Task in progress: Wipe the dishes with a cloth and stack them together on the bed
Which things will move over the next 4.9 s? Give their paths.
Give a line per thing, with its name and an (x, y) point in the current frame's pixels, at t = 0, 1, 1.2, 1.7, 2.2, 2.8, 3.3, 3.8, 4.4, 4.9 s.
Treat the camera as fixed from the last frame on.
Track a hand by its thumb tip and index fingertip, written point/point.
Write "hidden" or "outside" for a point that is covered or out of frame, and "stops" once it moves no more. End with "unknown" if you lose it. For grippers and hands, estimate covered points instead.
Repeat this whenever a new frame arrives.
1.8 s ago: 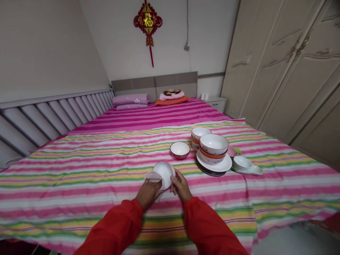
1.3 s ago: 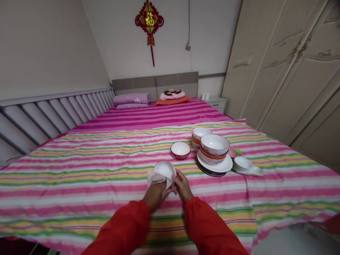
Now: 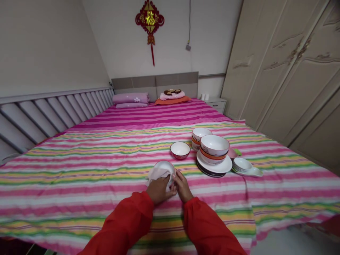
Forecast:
white bowl with floral pattern: (164, 173) (166, 180) (166, 186) (168, 186) (168, 194) (169, 198) (169, 195) (171, 193) (175, 195) (180, 191)
pale pink cloth: (159, 175) (150, 173) (154, 174) (153, 188) (152, 186) (150, 181) (167, 215) (164, 213) (158, 197) (163, 198)
left hand: (173, 193)/(171, 177) (161, 179)/(161, 174) (159, 179)/(160, 171) (168, 183)/(168, 176) (163, 186)/(164, 178) (161, 184)/(159, 173) (169, 196)/(168, 188) (171, 194)/(170, 183) (160, 189)/(168, 177) (163, 189)/(173, 180)
right hand: (172, 174)/(170, 168) (170, 181)/(169, 172) (171, 178)/(170, 171) (177, 178)/(175, 171) (175, 182)/(178, 168) (173, 189)/(176, 169) (177, 187)/(177, 172) (182, 181)/(182, 170) (176, 187)/(174, 192) (176, 191)/(176, 195)

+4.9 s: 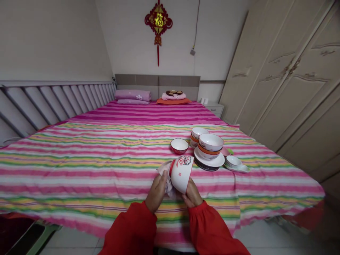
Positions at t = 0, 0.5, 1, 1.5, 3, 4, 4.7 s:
white bowl with floral pattern: (181, 174) (181, 173) (180, 147) (179, 141) (180, 144) (180, 144) (177, 144)
pale pink cloth: (166, 178) (166, 187) (158, 163) stops
left hand: (168, 170)/(174, 166) (163, 168)/(169, 171) (157, 166)/(155, 161) (155, 167)/(154, 162) (156, 230)/(161, 213) (170, 159)/(167, 158) (175, 148)/(174, 145)
right hand: (176, 176)/(176, 180) (179, 174)/(180, 181) (184, 152)/(184, 154) (183, 145)/(181, 144) unknown

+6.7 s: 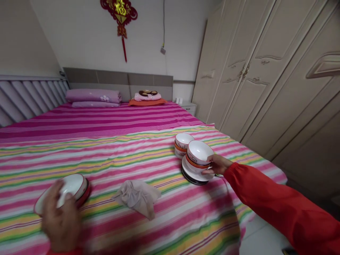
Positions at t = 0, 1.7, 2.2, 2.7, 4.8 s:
red bowl with white interior: (83, 196) (77, 204) stops
stack of large white and orange bowls: (199, 157) (94, 162) stops
stack of white and orange bowls: (183, 144) (183, 144) (183, 144) (184, 145) (120, 146)
left hand: (72, 193)/(60, 180) (88, 157)/(94, 164) unknown
right hand: (205, 162)/(203, 156) (97, 162)/(96, 163) (163, 138)/(164, 140) (189, 138)/(187, 141) (173, 154)/(172, 154)

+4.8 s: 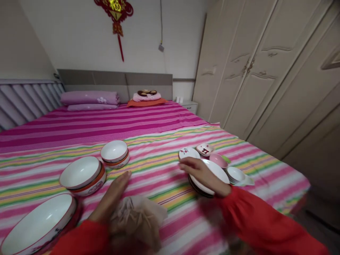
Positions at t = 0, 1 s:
left hand: (129, 172)/(130, 170) (203, 170)/(200, 170)
right hand: (179, 165)/(178, 164) (222, 180)/(217, 175)

